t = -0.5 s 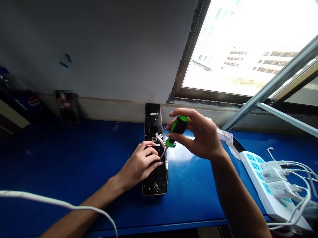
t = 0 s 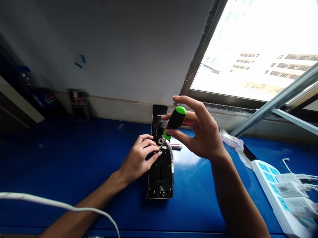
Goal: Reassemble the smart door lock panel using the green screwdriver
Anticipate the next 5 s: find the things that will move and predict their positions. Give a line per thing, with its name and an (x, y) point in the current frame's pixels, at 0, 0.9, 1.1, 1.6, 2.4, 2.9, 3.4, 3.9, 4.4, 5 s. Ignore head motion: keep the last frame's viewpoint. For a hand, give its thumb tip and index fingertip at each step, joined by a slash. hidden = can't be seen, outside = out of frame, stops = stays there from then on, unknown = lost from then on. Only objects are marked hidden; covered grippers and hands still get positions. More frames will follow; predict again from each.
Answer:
green and black screwdriver: (172, 126) (162, 122) (162, 122) (164, 126) (163, 123) (164, 124) (162, 125) (166, 127) (164, 130) (188, 141)
left hand: (160, 153)/(162, 152) (156, 149)/(155, 135) (158, 150)/(157, 132) (160, 154)/(160, 135) (161, 157)/(161, 138) (161, 156)/(161, 139) (161, 156)/(161, 138) (161, 156)/(160, 137) (161, 156)/(159, 136) (170, 162)/(173, 146)
right hand: (170, 132)/(170, 99) (158, 122)/(154, 105) (165, 116)/(157, 104) (162, 124)/(158, 110) (170, 120)/(159, 103) (172, 118)/(161, 101) (165, 123)/(160, 105) (162, 126)/(161, 110) (155, 133)/(156, 117) (186, 146)/(183, 138)

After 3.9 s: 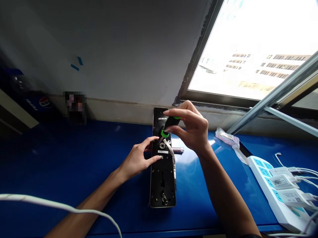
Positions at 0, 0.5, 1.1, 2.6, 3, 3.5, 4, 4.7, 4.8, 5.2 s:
green and black screwdriver: (168, 128) (166, 131) (189, 140) (181, 164) stops
left hand: (163, 156)/(161, 138) (163, 156)/(160, 137) (171, 162)/(174, 146) (159, 149)/(162, 142) (159, 153)/(163, 144) (159, 153)/(163, 144) (154, 148)/(147, 157) (155, 149)/(145, 159) stops
right hand: (165, 127)/(164, 112) (158, 134)/(159, 118) (187, 145)/(184, 138) (186, 140)/(178, 140) (180, 141)/(181, 135) (178, 142)/(181, 142) (175, 148)/(173, 147) (176, 146)/(184, 157) stops

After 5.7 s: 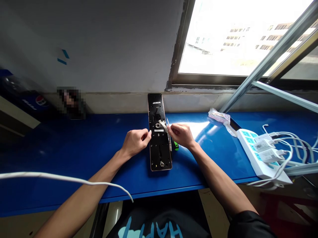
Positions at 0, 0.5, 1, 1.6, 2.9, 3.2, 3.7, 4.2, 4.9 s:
green and black screwdriver: (175, 143) (175, 143) (175, 143) (173, 139) (177, 118) (181, 122) (184, 126) (187, 133) (190, 147)
right hand: (168, 127)/(177, 136) (169, 127)/(177, 135) (170, 127)/(177, 134) (167, 135)/(166, 130) (178, 118)/(181, 117) (182, 119)/(183, 119) (187, 117)/(186, 114) (178, 125)/(182, 119) (176, 143)/(185, 141)

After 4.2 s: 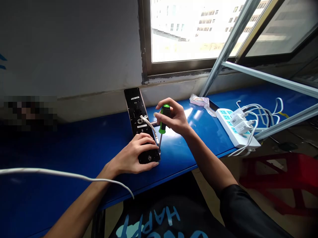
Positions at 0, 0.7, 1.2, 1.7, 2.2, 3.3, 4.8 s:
green and black screwdriver: (163, 124) (153, 147) (170, 155) (165, 157) (160, 162) (154, 155) (186, 130)
left hand: (157, 163)/(160, 149) (157, 164)/(161, 153) (156, 161)/(160, 152) (156, 164)/(160, 148) (157, 164)/(161, 150) (155, 149)/(161, 149) (157, 148)/(163, 140)
right hand: (155, 116)/(159, 110) (153, 135)/(161, 132) (160, 141)/(165, 146) (167, 145)/(151, 140) (163, 147)/(152, 136) (162, 143)/(155, 137) (183, 130)/(173, 115)

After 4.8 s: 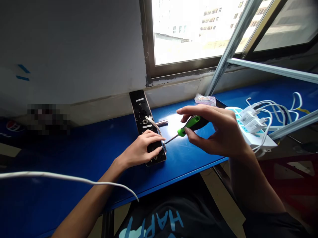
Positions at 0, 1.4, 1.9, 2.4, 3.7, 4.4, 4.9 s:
green and black screwdriver: (188, 127) (190, 126) (144, 145) (148, 146) (143, 153) (144, 150) (145, 151)
left hand: (162, 148)/(168, 141) (146, 146)/(152, 142) (141, 162)/(150, 158) (146, 167)/(150, 158) (147, 168)/(149, 155) stops
right hand: (188, 130)/(177, 114) (187, 129)/(186, 111) (146, 149)/(132, 134) (132, 150)/(148, 145) (144, 155)/(129, 147) (143, 155)/(132, 150) (145, 153)/(131, 150)

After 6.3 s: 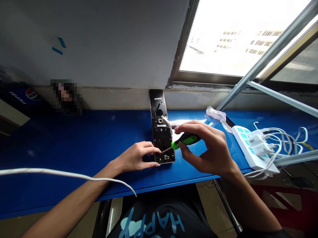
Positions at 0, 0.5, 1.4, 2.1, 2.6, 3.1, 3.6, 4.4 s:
green and black screwdriver: (182, 141) (203, 131) (226, 131) (180, 121) (159, 121) (162, 122) (165, 123) (166, 123)
left hand: (158, 165)/(162, 153) (162, 151)/(165, 151) (182, 135)/(184, 139) (149, 135)/(157, 131) (149, 143)/(158, 139) (153, 145)/(160, 139) (156, 146)/(159, 138) (157, 147)/(157, 131)
right hand: (182, 145)/(175, 133) (201, 134)/(202, 121) (224, 132)/(224, 121) (175, 123)/(172, 118) (155, 124)/(151, 119) (158, 123)/(153, 120) (155, 125)/(158, 125) (164, 128)/(153, 119)

